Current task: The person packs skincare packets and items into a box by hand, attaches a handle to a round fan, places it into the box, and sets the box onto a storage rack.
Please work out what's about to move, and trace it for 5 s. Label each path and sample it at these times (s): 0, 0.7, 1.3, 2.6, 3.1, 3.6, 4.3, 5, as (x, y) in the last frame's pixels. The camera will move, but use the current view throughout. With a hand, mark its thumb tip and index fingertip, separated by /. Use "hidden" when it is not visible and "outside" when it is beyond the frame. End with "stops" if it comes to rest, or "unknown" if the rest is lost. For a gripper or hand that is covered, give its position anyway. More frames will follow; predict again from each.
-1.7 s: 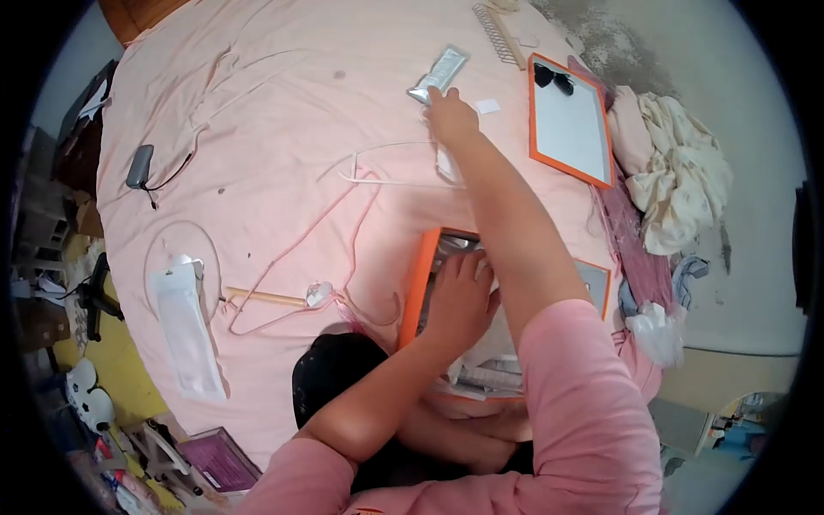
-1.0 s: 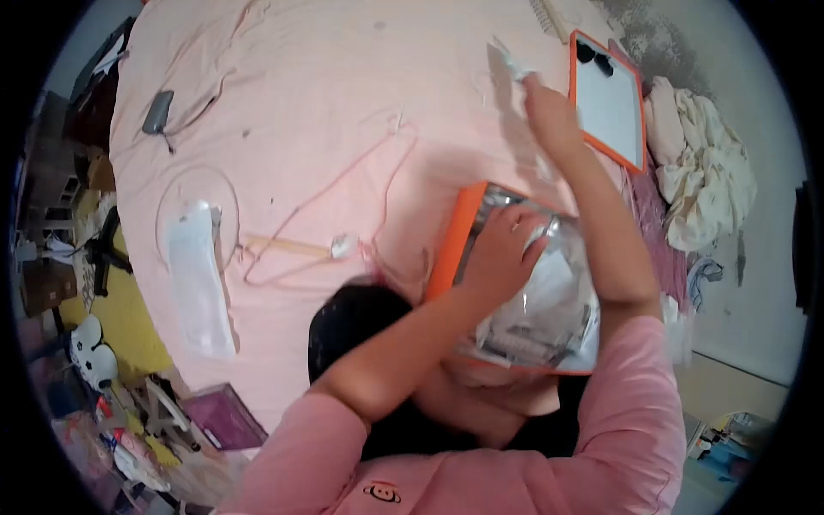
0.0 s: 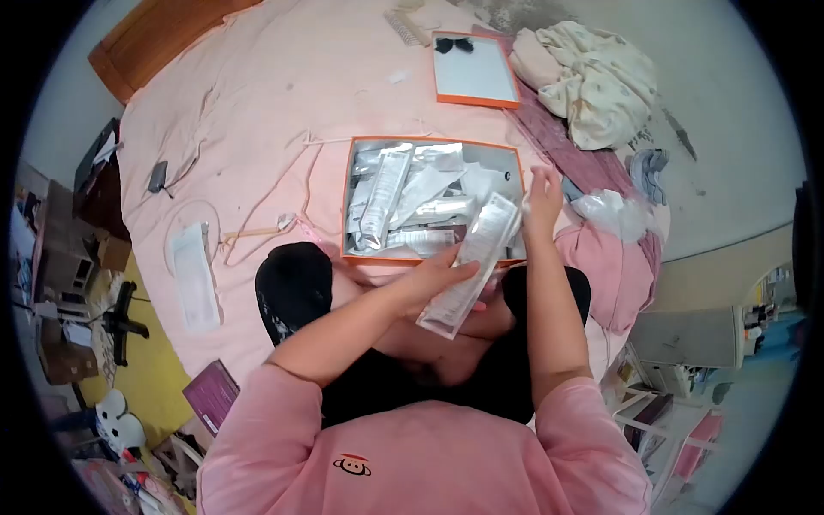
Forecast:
long silver skincare packet: (470, 264) (466, 197) (438, 206) stops
crumpled white tissue: hidden (555, 266) (586, 275) (579, 268) (580, 268) (578, 266) (573, 262) (541, 322)
round translucent fan with cat design: (192, 232) (192, 232) (192, 232) (192, 232) (192, 232) (194, 228) (200, 176) (554, 175)
wooden fan handle with pink tassel: (252, 233) (252, 233) (264, 231) (263, 236) (249, 235) (221, 262) (228, 222) (423, 260)
left hand: (478, 263)/(486, 251) (452, 197)/(453, 156) (257, 232)/(242, 233) (244, 229)/(246, 243) (234, 209)/(246, 217) (204, 235)/(210, 236) (210, 198)/(208, 195) (458, 274)/(457, 224)
right hand: (539, 167)/(533, 170) (568, 260)/(552, 254) (599, 266)/(588, 260) (587, 261)/(581, 257) (588, 262)/(580, 258) (584, 260)/(578, 256) (577, 254)/(578, 251) (569, 276)/(567, 254)

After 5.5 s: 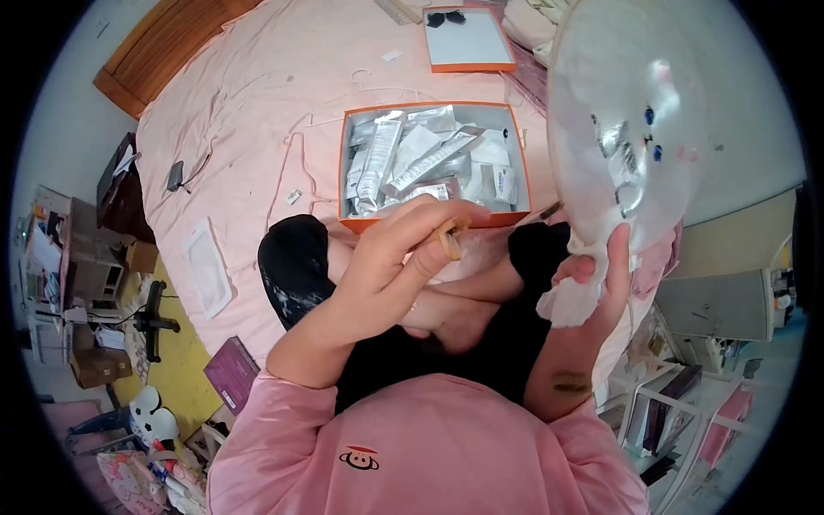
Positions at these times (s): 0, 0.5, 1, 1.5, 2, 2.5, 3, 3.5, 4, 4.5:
crumpled white tissue: (573, 291) (561, 303) (555, 301) (558, 300) (555, 300) (549, 294) (545, 287) (544, 290) (540, 279) (536, 272)
round translucent fan with cat design: (627, 126) (629, 139) (623, 151) (614, 139) (608, 140) (590, 132) (574, 123) (581, 127) (557, 120) (555, 115)
wooden fan handle with pink tassel: (447, 241) (481, 256) (476, 251) (477, 254) (480, 257) (471, 249) (472, 246) (476, 242) (467, 231) (466, 226)
left hand: (460, 246)/(474, 213) (485, 268)/(501, 226) (474, 265)/(490, 224) (473, 271)/(485, 222) (472, 271)/(482, 225) (473, 269)/(479, 228) (473, 262)/(477, 226) (470, 258)/(479, 230) (474, 231)/(484, 218) (467, 225)/(475, 221)
right hand: (632, 222)/(602, 205) (629, 247)/(599, 213) (619, 252)/(610, 216) (620, 255)/(610, 205) (600, 253)/(604, 209) (586, 243)/(594, 198) (587, 226)/(581, 197) (584, 237)/(587, 198) (575, 231)/(577, 191) (564, 222)/(569, 187)

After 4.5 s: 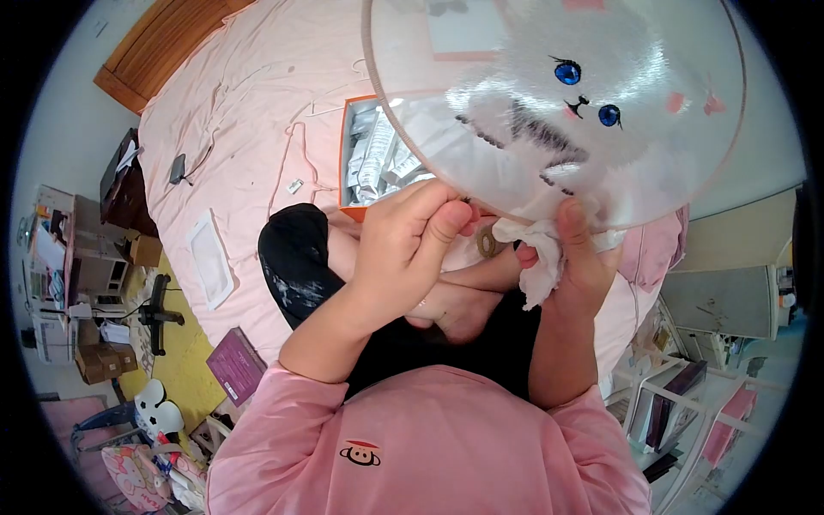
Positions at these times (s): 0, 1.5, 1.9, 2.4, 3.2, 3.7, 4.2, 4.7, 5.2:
crumpled white tissue: (537, 257) (543, 239) (530, 224) (450, 241) (504, 268) (598, 246) (600, 246) (601, 246) (593, 249)
round translucent fan with cat design: (554, 93) (505, 95) (481, 81) (398, 51) (232, 89) (186, 59) (492, 55) (473, 128) (471, 131)
wooden fan handle with pink tassel: (463, 209) (441, 270) (444, 264) (424, 221) (322, 145) (307, 119) (369, 122) (377, 149) (375, 152)
left hand: (464, 207)/(473, 204) (475, 212)/(493, 212) (469, 195)/(485, 204) (407, 142)/(430, 143) (260, 111)/(275, 100) (241, 87)/(259, 75) (426, 88)/(422, 102) (413, 137)/(408, 149) (408, 135)/(397, 132)
right hand: (566, 205)/(572, 170) (553, 184)/(542, 171) (565, 159)/(542, 156) (428, 225)/(422, 216) (496, 301)/(471, 253) (599, 220)/(587, 216) (613, 217)/(602, 229) (614, 219)/(599, 232) (595, 225)/(586, 215)

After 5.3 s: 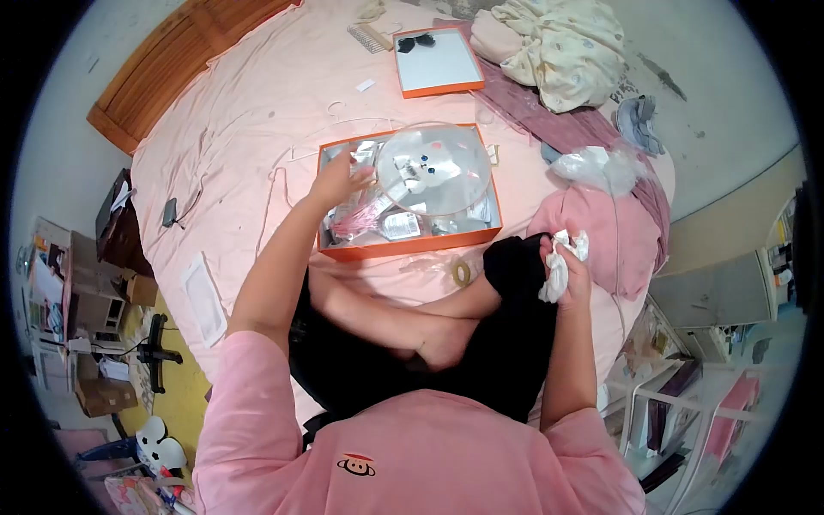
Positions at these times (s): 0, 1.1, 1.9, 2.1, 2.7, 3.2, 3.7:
open orange box: (408, 191) (408, 191) (439, 143) (477, 159) hidden hidden hidden
crumpled white tissue: (563, 264) (566, 167) (579, 171) (654, 177) hidden hidden hidden
round translucent fan with cat design: (433, 169) (433, 169) (482, 98) (538, 80) hidden hidden hidden
wooden fan handle with pink tassel: (348, 196) (348, 196) (330, 132) (328, 91) hidden hidden hidden
left hand: (366, 170)/(355, 155) (305, 197)/(291, 196) (308, 195)/(309, 168) (284, 182)/(283, 181) unknown
right hand: (562, 243)/(564, 227) (527, 161)/(547, 134) (576, 187)/(580, 178) (645, 208)/(649, 193) unknown

